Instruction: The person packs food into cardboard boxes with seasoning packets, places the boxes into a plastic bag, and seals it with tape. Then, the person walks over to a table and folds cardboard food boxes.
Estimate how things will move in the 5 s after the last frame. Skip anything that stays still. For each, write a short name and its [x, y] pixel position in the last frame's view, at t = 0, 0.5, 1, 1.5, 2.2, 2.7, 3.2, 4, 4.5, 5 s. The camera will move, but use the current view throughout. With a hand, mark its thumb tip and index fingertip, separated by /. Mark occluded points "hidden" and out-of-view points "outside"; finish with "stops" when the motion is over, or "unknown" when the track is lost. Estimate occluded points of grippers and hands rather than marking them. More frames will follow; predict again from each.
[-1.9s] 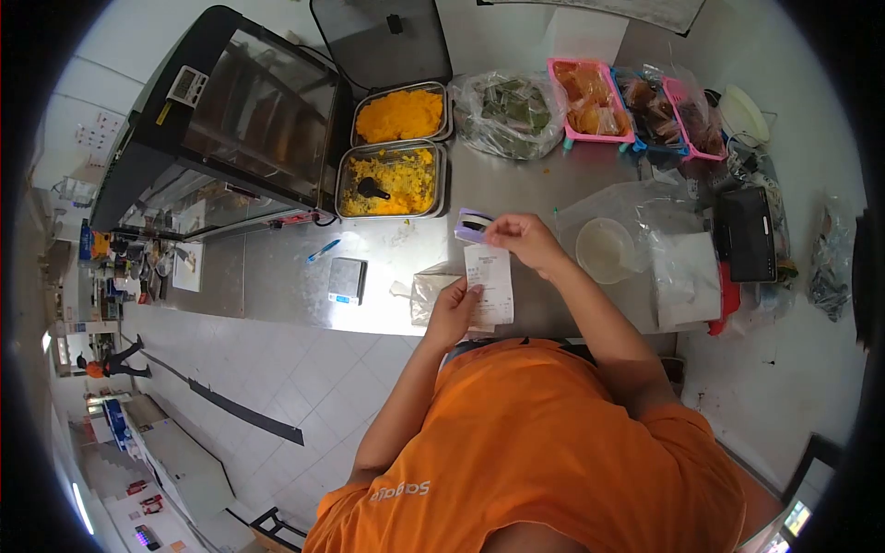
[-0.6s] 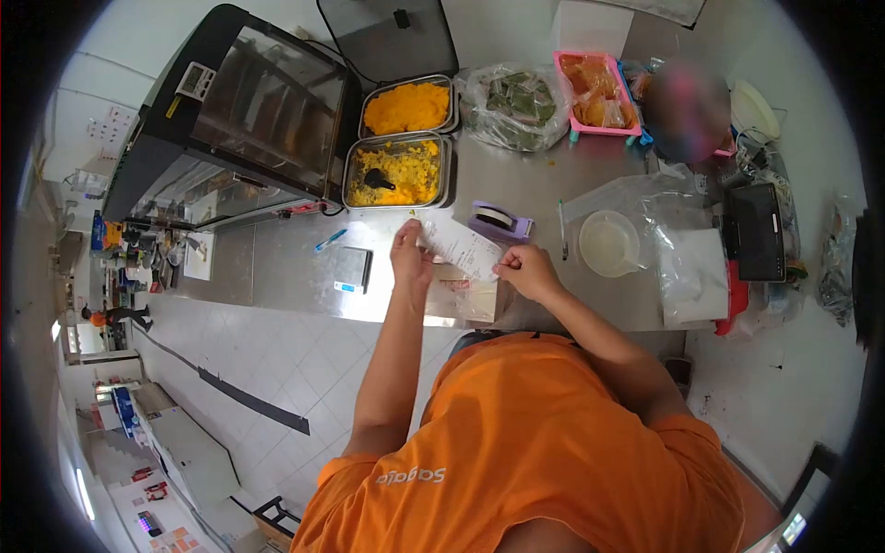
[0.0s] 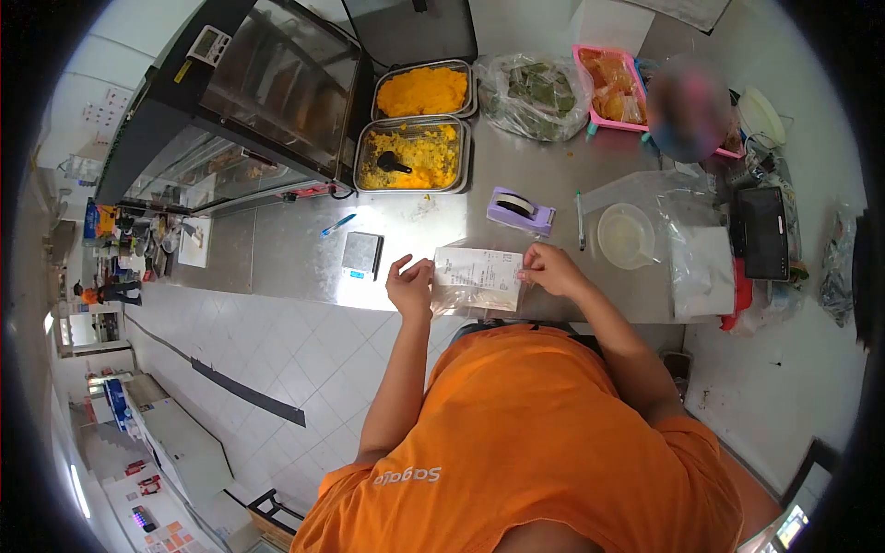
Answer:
white paper receipt: [478, 270] [482, 277] [580, 407] [631, 542] hidden hidden hidden hidden hidden hidden
food box in a clear plastic bag: [476, 283] [491, 278] [620, 546] outside hidden hidden hidden hidden hidden hidden
left hand: [429, 262]/[411, 256] [450, 277]/[452, 261] [565, 419]/[578, 400] [643, 523]/[642, 516] outside outside outside outside outside outside
right hand: [520, 275]/[529, 269] [523, 280]/[517, 274] [609, 433]/[615, 419] outside outside outside outside outside outside outside

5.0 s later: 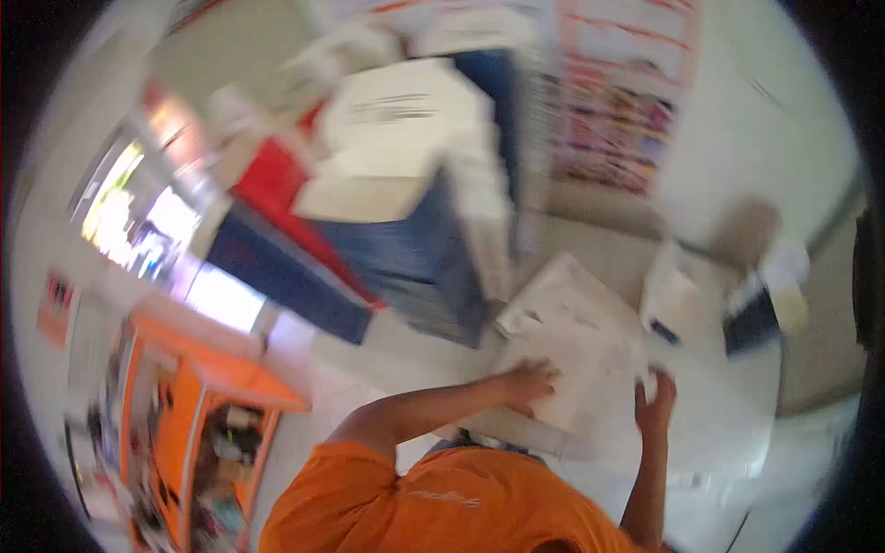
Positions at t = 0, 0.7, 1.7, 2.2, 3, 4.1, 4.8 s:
navy and white cardboard food box: [581, 366] [523, 391] [481, 466] [447, 429] [458, 405] [441, 445] [532, 426]
left hand: [527, 420]/[554, 393] [509, 397]/[537, 376] [468, 448]/[482, 432] [416, 441]/[419, 409] [433, 396]/[450, 388] [403, 447]/[406, 434] [494, 499]/[496, 496]
right hand: [640, 385]/[651, 371] [547, 407]/[557, 377] [488, 459]/[499, 434] [439, 429]/[449, 422] [461, 443]/[488, 438] [462, 439]/[476, 429] [568, 434]/[587, 401]

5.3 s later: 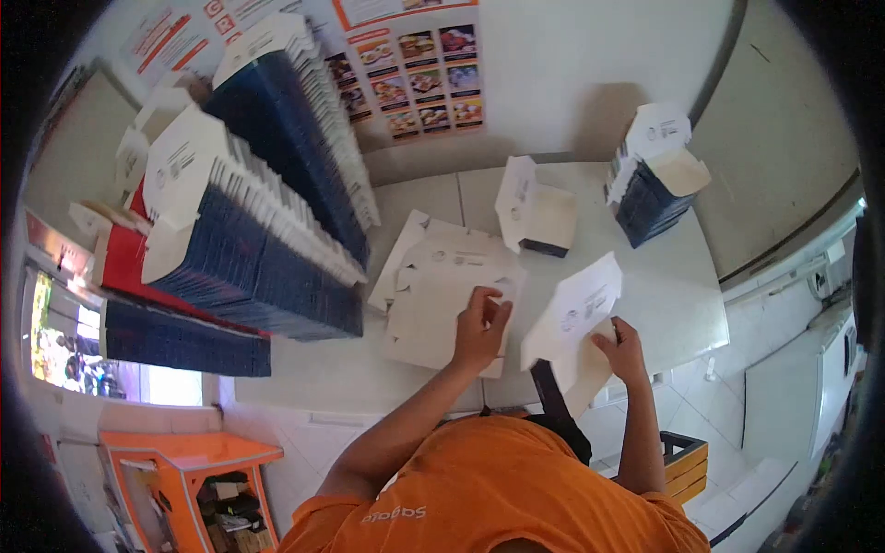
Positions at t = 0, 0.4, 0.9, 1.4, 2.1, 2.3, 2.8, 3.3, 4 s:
navy and white cardboard food box: [539, 217] [543, 217] [545, 304] [546, 335] [538, 345] [542, 346] [550, 345] [562, 342] [562, 342]
navy and white cardboard food box: [574, 341] [655, 345] [592, 305] [580, 312] [576, 317] [577, 317] [582, 317] [590, 311] [590, 311]
left hand: [513, 309]/[498, 291] [567, 258]/[550, 249] [540, 347]/[539, 326] [534, 344]/[533, 331] [546, 354]/[536, 337] [546, 357]/[535, 327] [552, 357]/[541, 321] [492, 339]/[476, 309] [486, 351]/[473, 328]
right hand: [596, 341]/[598, 328] [641, 338]/[621, 330] [601, 321]/[614, 314] [607, 327]/[614, 315] [612, 322]/[613, 318] [611, 324]/[613, 320] [609, 325]/[615, 318] [634, 310]/[641, 308] [524, 362]/[534, 349]

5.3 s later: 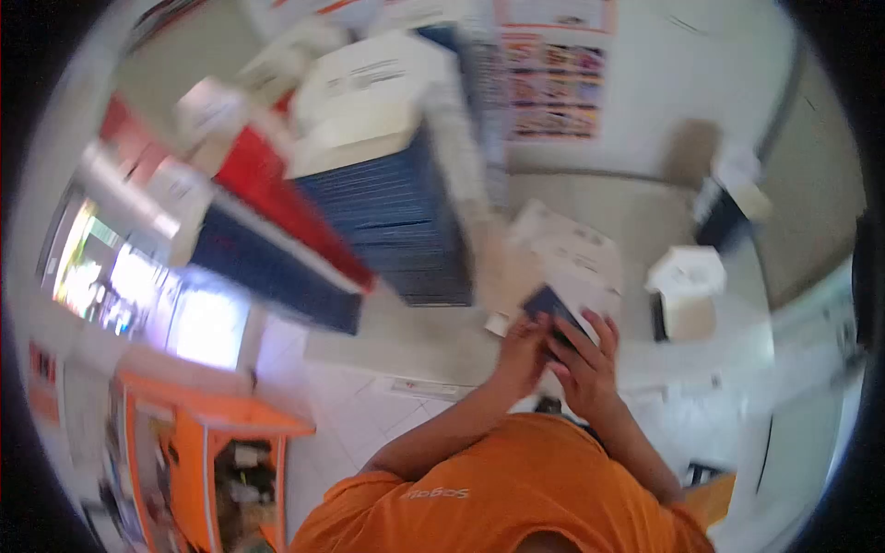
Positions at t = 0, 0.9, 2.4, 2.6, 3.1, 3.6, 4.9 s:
navy and white cardboard food box: [686, 293] [686, 293] [686, 293] [686, 293] [686, 293] [686, 293] [685, 324]
navy and white cardboard food box: [532, 297] [517, 378] [498, 312] [529, 377] [529, 388] [520, 348] [687, 297]
left hand: [547, 326]/[552, 322] [506, 392]/[495, 347] [522, 347]/[526, 350] [517, 390]/[511, 381] [506, 396]/[496, 398] [520, 387]/[502, 348] [659, 319]/[662, 296]
right hand: [554, 360]/[561, 329] [532, 389]/[521, 370] [526, 351]/[540, 313] [535, 358]/[538, 323] [548, 360]/[552, 354] [546, 342]/[541, 353] [705, 312]/[713, 304]

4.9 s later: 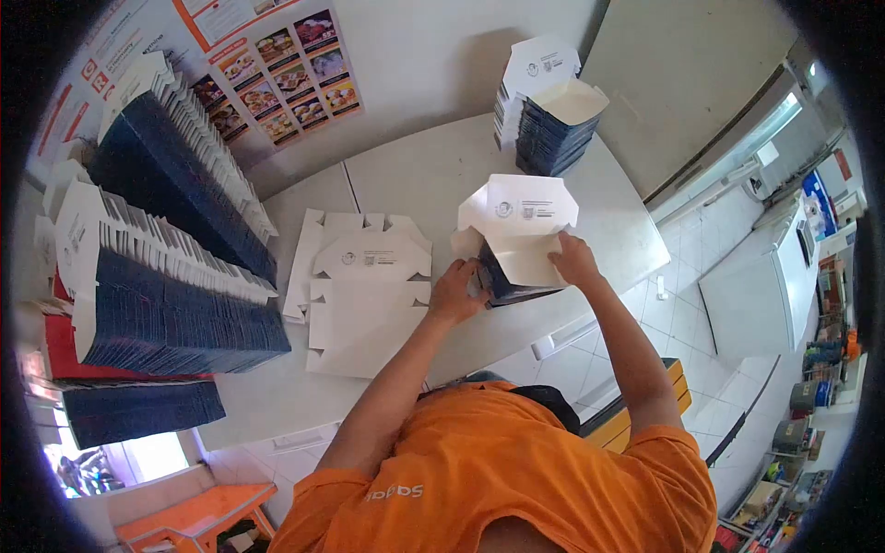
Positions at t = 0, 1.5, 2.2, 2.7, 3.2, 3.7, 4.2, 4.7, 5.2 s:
navy and white cardboard food box: [514, 299] [542, 222] [552, 223] stops
navy and white cardboard food box: [514, 292] [454, 280] [389, 312] [415, 339] [618, 243] [628, 216] stops
navy and white cardboard food box: [523, 242] [465, 221] [436, 216] [427, 211] [425, 205] [453, 241] [394, 305] [456, 312] [482, 256]
left hand: [485, 291]/[478, 264] [475, 326]/[444, 267] [406, 360]/[397, 327] [447, 375]/[421, 331] [419, 235]/[372, 220] [442, 324]/[429, 301] [437, 363]/[369, 307] [467, 374]/[450, 313] [420, 332]/[403, 310]
right hand: [551, 254]/[560, 239] [555, 235]/[555, 239] [428, 282]/[427, 273] [445, 336]/[442, 325] [636, 255]/[635, 259] [516, 261]/[530, 234] [447, 312]/[448, 297] [465, 339]/[462, 335] [455, 302]/[463, 290]

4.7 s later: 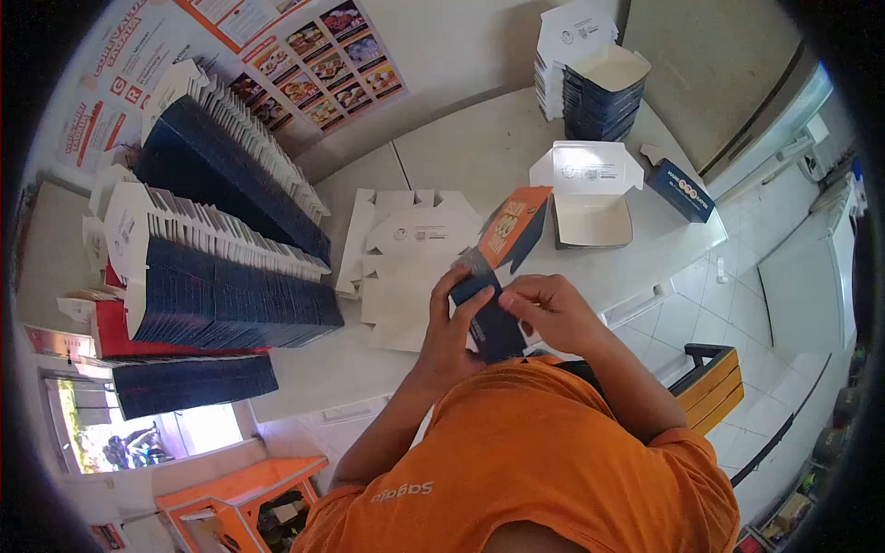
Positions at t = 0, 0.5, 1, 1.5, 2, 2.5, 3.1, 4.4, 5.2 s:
navy and white cardboard food box: [495, 283] [530, 229] [527, 237] stops
navy and white cardboard food box: [415, 274] [415, 274] [401, 289] [331, 337] [424, 465] [448, 519] [425, 504] [404, 515] [372, 519]
left hand: [507, 349]/[486, 284] [469, 307]/[453, 284] [426, 308]/[429, 294] [339, 330]/[349, 312] [422, 411]/[445, 402] [412, 460]/[427, 454] [396, 452]/[399, 427] [393, 447]/[425, 446] [396, 479]/[403, 458]
right hand: [501, 311]/[500, 307] [502, 275]/[511, 264] [467, 337]/[471, 325] [356, 386]/[347, 346] [414, 462]/[420, 436] [441, 494]/[456, 471] [415, 481]/[427, 462] [395, 518]/[407, 513] [400, 505]/[407, 498]

